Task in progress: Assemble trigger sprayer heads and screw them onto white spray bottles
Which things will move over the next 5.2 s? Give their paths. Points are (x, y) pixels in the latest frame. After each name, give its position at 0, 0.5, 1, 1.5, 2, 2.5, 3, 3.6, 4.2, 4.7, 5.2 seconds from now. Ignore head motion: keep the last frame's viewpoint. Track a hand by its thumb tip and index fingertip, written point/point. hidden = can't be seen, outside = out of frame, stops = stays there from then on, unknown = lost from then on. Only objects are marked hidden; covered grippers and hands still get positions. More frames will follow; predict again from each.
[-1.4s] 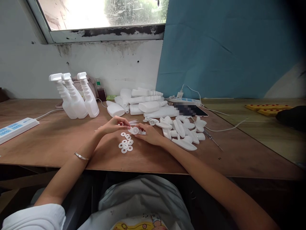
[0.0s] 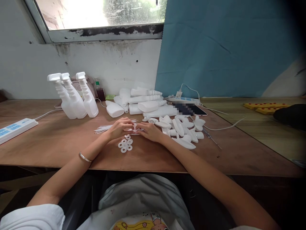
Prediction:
thin white dip tube: hidden hidden hidden hidden (122, 123) (120, 115) (118, 104) (107, 103) (116, 100) (126, 96) (133, 97)
left hand: (134, 132)/(133, 131) (135, 134)/(134, 132) (135, 134)/(132, 130) (135, 132)/(135, 129) (118, 127)/(117, 126) (119, 117)/(118, 118) (124, 115)/(123, 115) (130, 121)/(129, 123) (133, 124)/(131, 126) stops
right hand: (138, 131)/(135, 131) (138, 132)/(135, 132) (136, 133)/(137, 123) (137, 133)/(135, 123) (137, 130)/(136, 123) (138, 130)/(136, 123) (138, 130)/(136, 123) (136, 132)/(134, 124) stops

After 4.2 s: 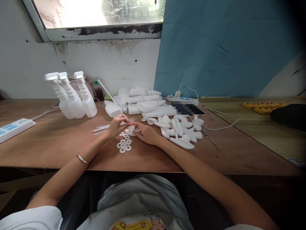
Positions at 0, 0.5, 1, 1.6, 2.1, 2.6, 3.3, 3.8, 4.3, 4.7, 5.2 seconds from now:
white trigger sprayer head: (131, 130) (131, 131) (132, 131) (132, 128) (134, 130) (142, 118) (176, 109) (173, 108) (167, 108) (156, 111) (153, 114)
thin white dip tube: (114, 100) (124, 96) (132, 97) (123, 98) (125, 106) (124, 95) (146, 101) (144, 102) (144, 109) hidden hidden
white plastic spray bottle: (112, 109) (112, 109) (112, 109) (112, 109) (113, 109) (114, 110) (107, 104) (108, 105) (118, 111) (124, 113) (123, 113)
left hand: (132, 124)/(129, 126) (133, 124)/(130, 126) (133, 125)/(130, 127) (124, 114)/(128, 118) unknown
right hand: (134, 133)/(132, 125) (134, 132)/(132, 126) (134, 132)/(132, 126) (134, 131)/(136, 127) (134, 130)/(138, 129) (142, 119)/(143, 116) (173, 107)/(171, 107) (173, 106)/(170, 107) (165, 104)/(163, 106) (150, 111)/(152, 109) (143, 120)/(150, 113)

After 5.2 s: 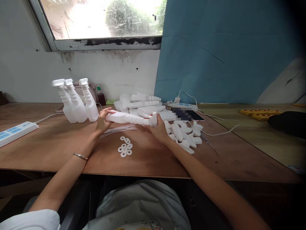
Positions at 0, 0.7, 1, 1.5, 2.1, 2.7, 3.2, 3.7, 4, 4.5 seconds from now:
white trigger sprayer head: (154, 119) (157, 120) (155, 120) (153, 121) (153, 122) (154, 123) (153, 124) (145, 125) (150, 119) (101, 85)
white plastic spray bottle: (125, 118) (125, 116) (124, 115) (123, 115) (122, 115) (122, 114) (122, 114) (114, 121) (115, 117) (104, 112)
left hand: (115, 120)/(115, 113) (115, 118)/(116, 113) (114, 118)/(115, 112) (112, 117)/(113, 112) (110, 118)/(112, 112) (108, 117)/(112, 114) (109, 118)/(112, 113) (125, 122)/(136, 115) (129, 118)/(137, 106) (108, 102)/(100, 88)
right hand: (144, 125)/(151, 118) (150, 117)/(152, 119) (147, 120)/(151, 117) (145, 123)/(147, 120) (145, 123)/(146, 123) (148, 119)/(148, 123) (148, 118)/(146, 124) (140, 127)/(138, 125) (145, 125)/(142, 122) (138, 129)/(135, 131)

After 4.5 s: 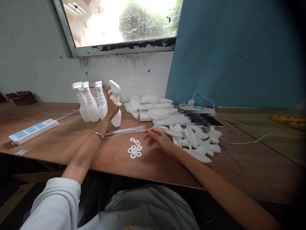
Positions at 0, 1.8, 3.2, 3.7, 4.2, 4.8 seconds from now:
white trigger sprayer head: (115, 88) (130, 89) (106, 85) stops
white plastic spray bottle: (116, 113) (122, 113) (111, 107) stops
left hand: (120, 104)/(113, 90) (129, 108)/(131, 99) (114, 112)/(107, 104) (112, 112)/(104, 104) (111, 112)/(103, 105) (136, 140)/(138, 138)
right hand: (149, 131)/(145, 133) (152, 128)/(157, 114) (150, 137)/(147, 125) (150, 137)/(146, 126) (154, 134)/(152, 124) (162, 134)/(157, 131)

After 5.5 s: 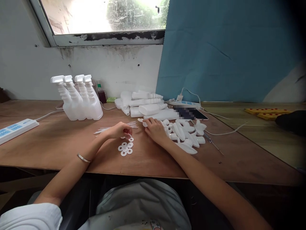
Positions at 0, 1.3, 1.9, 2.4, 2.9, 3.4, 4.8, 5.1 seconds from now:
white trigger sprayer head: (144, 122) (137, 130) stops
white ring gasket: (127, 135) (129, 131) (134, 130) hidden hidden hidden hidden hidden
left hand: (131, 137)/(129, 136) (137, 135)/(135, 126) (137, 136)/(136, 130) (137, 137)/(135, 133) (137, 135)/(135, 132) (137, 135)/(136, 133) stops
right hand: (148, 127)/(144, 122) (138, 134)/(138, 128) (137, 134)/(138, 131) (136, 135)/(138, 133) (137, 133)/(138, 132) (137, 133)/(138, 132) (138, 135)/(138, 130) (138, 136)/(136, 130)

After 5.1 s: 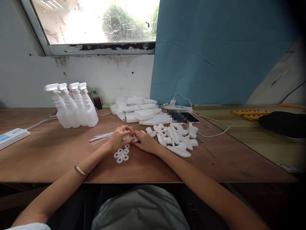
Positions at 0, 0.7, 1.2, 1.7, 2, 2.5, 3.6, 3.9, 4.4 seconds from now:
thin white dip tube: hidden hidden hidden (112, 133) (107, 126) (115, 111) (109, 114) stops
left hand: (134, 139)/(133, 137) (133, 138)/(131, 138) (115, 129)/(112, 131) (110, 134)/(108, 135) (112, 125)/(110, 126) (119, 126)/(116, 124) (123, 126)/(125, 125) (125, 126)/(125, 126) (125, 127)/(126, 127)

